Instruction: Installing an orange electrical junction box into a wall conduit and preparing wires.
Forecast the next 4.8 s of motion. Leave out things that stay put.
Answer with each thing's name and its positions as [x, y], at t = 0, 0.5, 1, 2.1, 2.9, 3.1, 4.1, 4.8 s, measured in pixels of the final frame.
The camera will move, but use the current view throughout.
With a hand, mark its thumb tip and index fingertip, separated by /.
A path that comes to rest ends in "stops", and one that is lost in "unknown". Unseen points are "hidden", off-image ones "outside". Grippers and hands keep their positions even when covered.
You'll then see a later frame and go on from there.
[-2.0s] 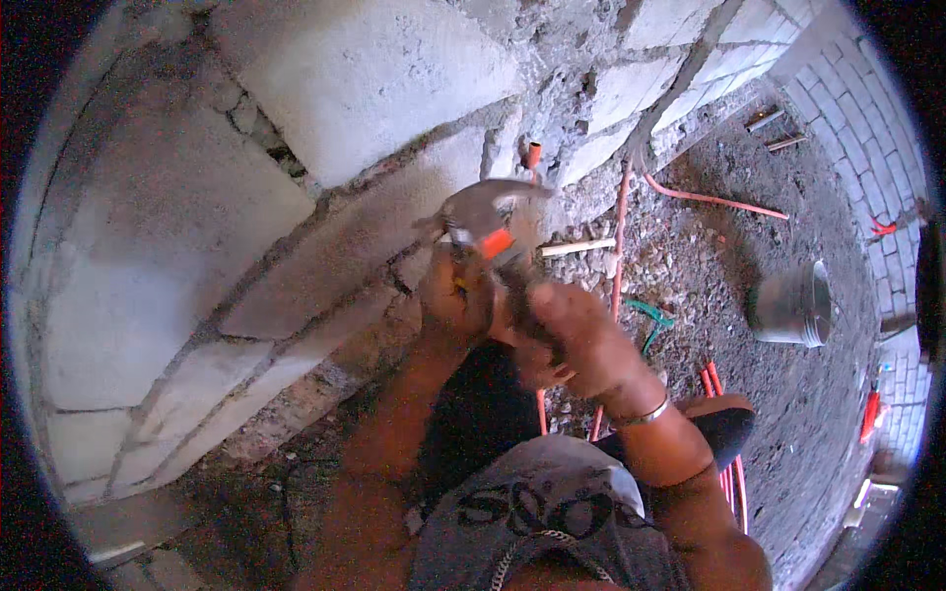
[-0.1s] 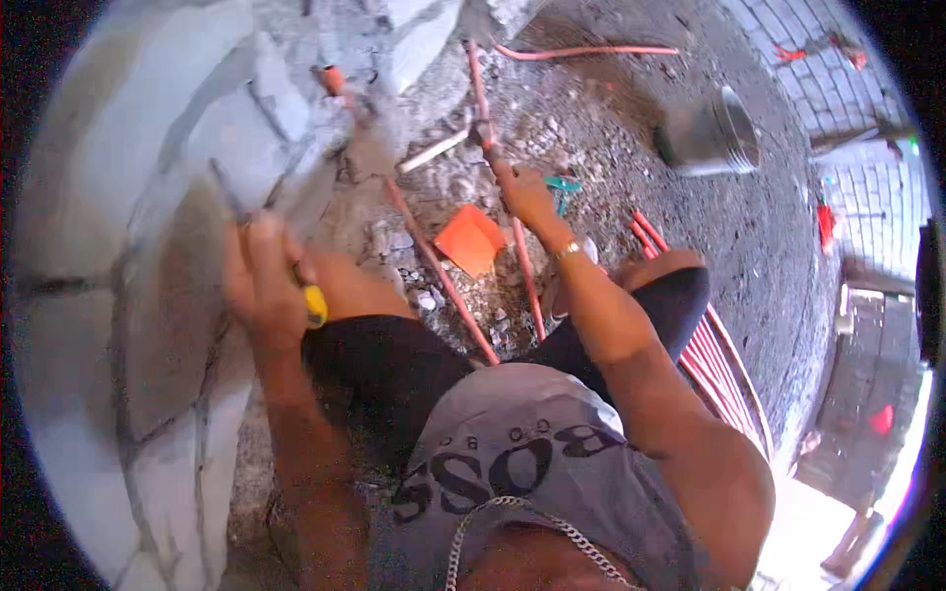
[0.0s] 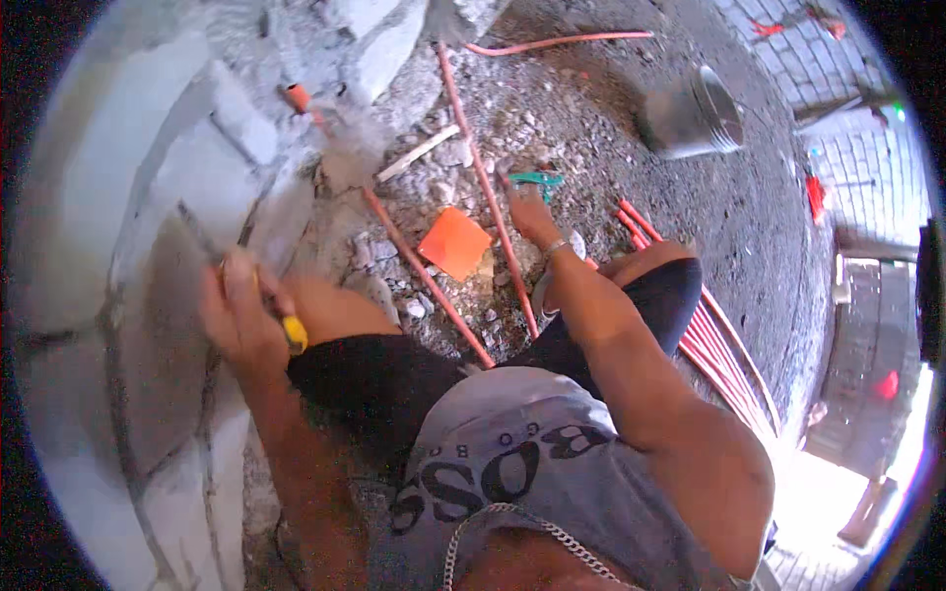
yellow and black screwdriver: [281, 313] [278, 272] [305, 279] [270, 295] [311, 316] [300, 272] [294, 271] [269, 349]
metal screwdriver shaft: [200, 233] [270, 215] hidden [266, 238] [206, 258] [213, 254] [319, 205] [384, 283]
left hand: [234, 254]/[253, 254] [282, 247]/[276, 233] [316, 253]/[299, 248] [281, 279]/[268, 253] [240, 282]/[273, 260] [239, 269]/[265, 249] [303, 257]/[291, 248] [375, 318]/[354, 286]
right hand: [504, 202]/[505, 183] [477, 138]/[460, 135] [273, 234]/[300, 234] [287, 284]/[278, 242] [297, 297]/[306, 314] [285, 283]/[287, 268] [273, 247]/[303, 234] [397, 290]/[420, 280]

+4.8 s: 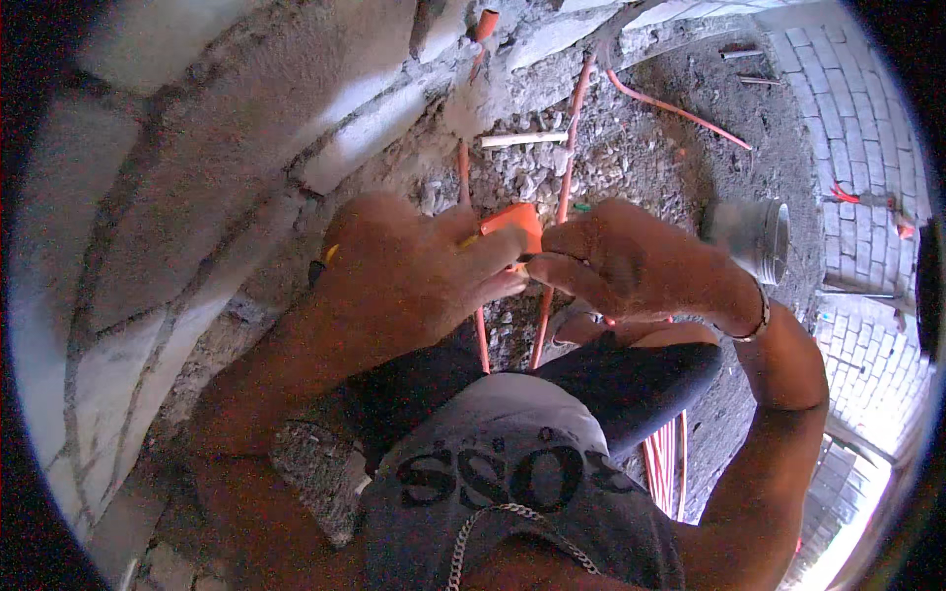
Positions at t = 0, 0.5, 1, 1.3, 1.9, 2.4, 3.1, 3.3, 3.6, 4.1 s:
yellow and black screwdriver: [347, 259] [345, 263] [371, 224] [423, 220] [573, 206] [584, 234] [571, 228] [574, 232] [582, 231] [573, 250]
metal screwdriver shaft: [526, 259] [535, 254] [585, 243] [554, 191] [641, 209] [698, 226] [698, 252] [693, 228] [679, 211] [670, 215]
left hand: [493, 287]/[495, 244] [503, 300]/[489, 269] [394, 225]/[390, 205] [452, 130]/[463, 140] [599, 203]/[607, 189] [607, 228]/[613, 213] [596, 220]/[597, 209] [609, 230]/[601, 214] [623, 233]/[616, 213] [616, 221]/[609, 232]
right hand: [545, 275]/[555, 274] [532, 276]/[550, 287] [646, 273]/[641, 287] [637, 247]/[583, 269] [633, 230]/[611, 237] [683, 228]/[673, 212] [681, 258]/[668, 229] [689, 230]/[668, 218] [690, 203]/[666, 202] [680, 205]/[651, 208]

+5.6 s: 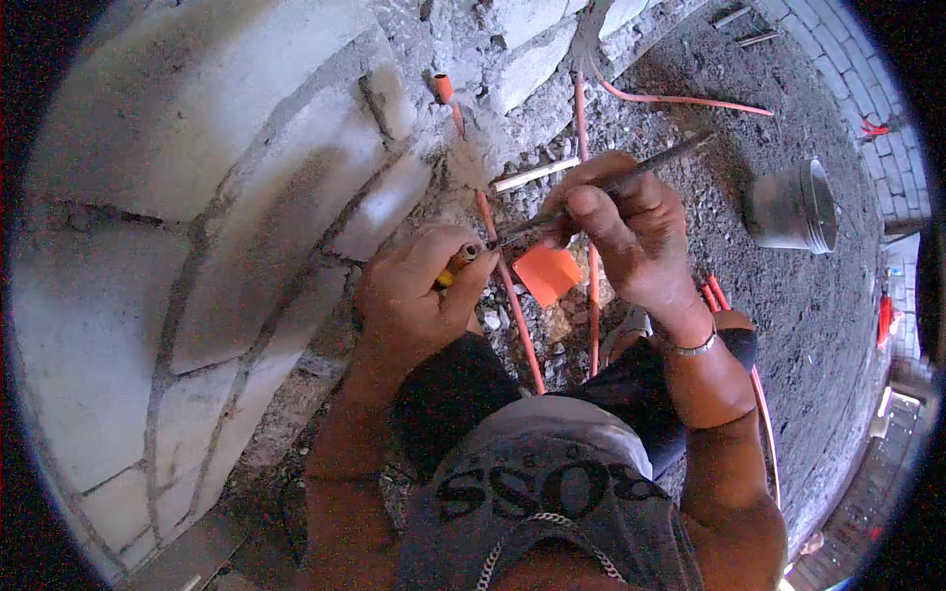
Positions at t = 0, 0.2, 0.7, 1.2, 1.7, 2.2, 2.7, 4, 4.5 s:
metal screwdriver shaft: [603, 188] [593, 190] [579, 182] [560, 179] [572, 175] [553, 158] [584, 135] [566, 182] [557, 169]
left hand: [486, 256]/[471, 242] [478, 259]/[464, 244] [488, 258]/[464, 248] [487, 257]/[461, 255] [493, 259]/[465, 262] [487, 248]/[463, 247] [485, 261]/[462, 265] [492, 265]/[466, 260] [489, 254]/[463, 255]
right hand: [576, 191]/[560, 196] [570, 191]/[550, 198] [551, 185]/[541, 193] [544, 166]/[534, 189] [519, 217]/[520, 214] [503, 193]/[508, 198] [550, 132]/[559, 158] [516, 197]/[520, 206] [549, 130]/[538, 157]

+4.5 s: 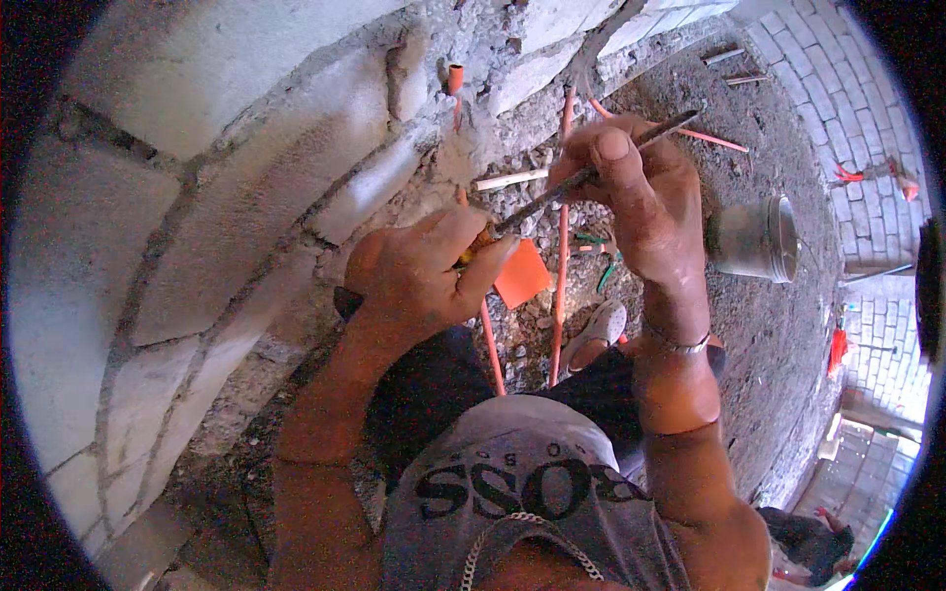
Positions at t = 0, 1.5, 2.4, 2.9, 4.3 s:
yellow and black screwdriver: [458, 257] [417, 271] [394, 222] [576, 232] [689, 257]
metal screwdriver shaft: [596, 170] hidden [425, 162] [519, 168] [644, 199]
orange square junction box: [519, 273] [519, 273] [519, 273] [519, 273] [575, 220]
left hand: [506, 242]/[478, 241] [478, 237]/[458, 235] [437, 200]/[425, 189] [514, 173]/[504, 186] [556, 218]/[538, 209]
right hand: [603, 134]/[573, 156] [499, 102]/[487, 165] [463, 173]/[459, 172] [597, 243]/[574, 252] [713, 272]/[692, 264]

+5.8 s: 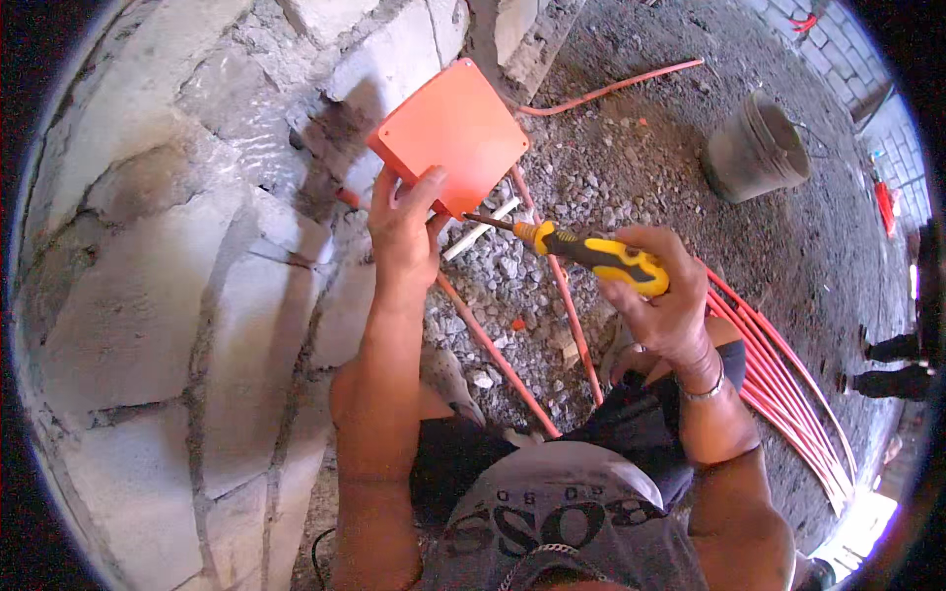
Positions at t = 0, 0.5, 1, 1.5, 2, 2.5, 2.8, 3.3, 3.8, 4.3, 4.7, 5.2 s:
yellow and black screwdriver: [596, 254] [595, 267] [608, 244] [642, 315] [675, 364] [611, 294] [607, 265] [610, 271] [593, 262] [597, 271] [653, 289] [642, 361]
metal screwdriver shaft: [489, 222] [511, 232] [533, 225] [583, 289] [580, 290] [575, 291] [570, 263] [554, 254] [527, 245] [530, 244] [568, 275] [638, 424]
orange square junction box: [449, 139] [486, 163] [511, 162] [582, 235] [618, 278] [548, 219] [537, 202] [536, 205] [515, 192] [521, 182] [534, 187] [602, 286]
left hand: [440, 173]/[417, 152] [486, 192]/[462, 172] [508, 199]/[484, 186] [565, 252]/[554, 239] [575, 251]/[571, 242] [510, 202]/[501, 188] [496, 192]/[491, 182] [502, 197]/[495, 180] [477, 192]/[475, 179] [490, 197]/[480, 187] [489, 196]/[493, 190] [546, 238]/[562, 238]
right hand: [603, 282]/[622, 236] [604, 293]/[611, 246] [620, 249]/[634, 232] [672, 304]/[677, 296] [670, 358]/[690, 338] [633, 273]/[650, 295] [597, 263]/[625, 252] [591, 287]/[618, 272] [601, 268]/[615, 253] [604, 274]/[620, 261] [662, 295]/[676, 280] [634, 309]/[623, 308]

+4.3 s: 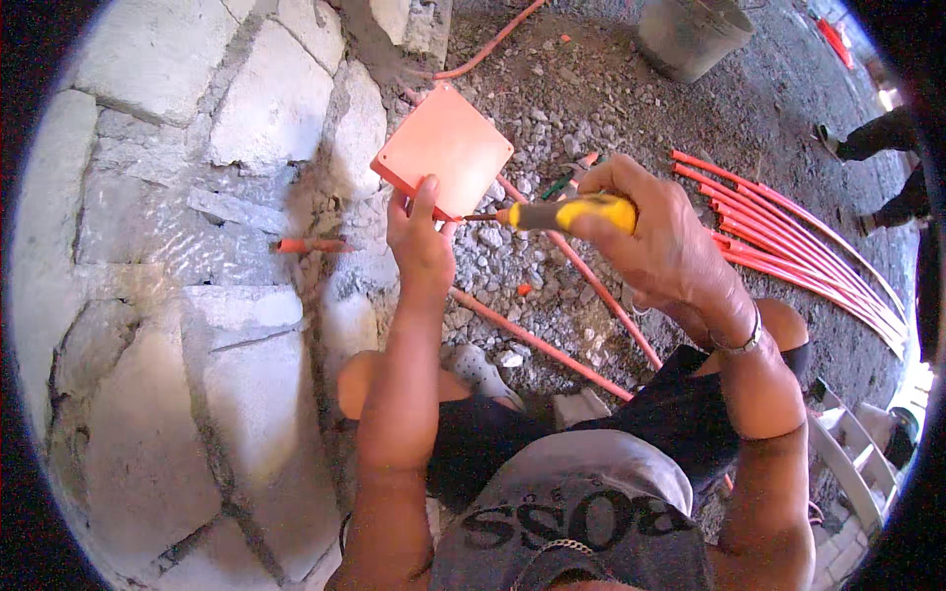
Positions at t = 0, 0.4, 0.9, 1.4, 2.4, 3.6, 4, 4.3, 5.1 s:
yellow and black screwdriver: [569, 216] [643, 210] [662, 290] [648, 288] [646, 294] [648, 326] [642, 319] [637, 317] [635, 313]
metal screwdriver shaft: [479, 217] [539, 233] [682, 360] [658, 345] [649, 353] hidden [650, 349] stops
orange square junction box: [443, 152] [457, 152] [565, 217] [589, 202] [593, 209] [593, 205] [584, 209] [583, 207] [591, 199]
left hand: [427, 181]/[417, 174] [425, 181]/[432, 171] [503, 198]/[524, 189] [529, 215]/[523, 191] [533, 211]/[519, 211] [498, 215]/[493, 208] [506, 217]/[498, 214] [500, 217]/[487, 223] [501, 204]/[490, 210]
right hand: [577, 217]/[592, 192] [656, 215]/[666, 189] [632, 238]/[620, 238] [617, 221]/[611, 235] [626, 223]/[618, 243] [608, 227]/[605, 231] [605, 231]/[598, 222] [602, 230]/[596, 223] [604, 224]/[603, 215]

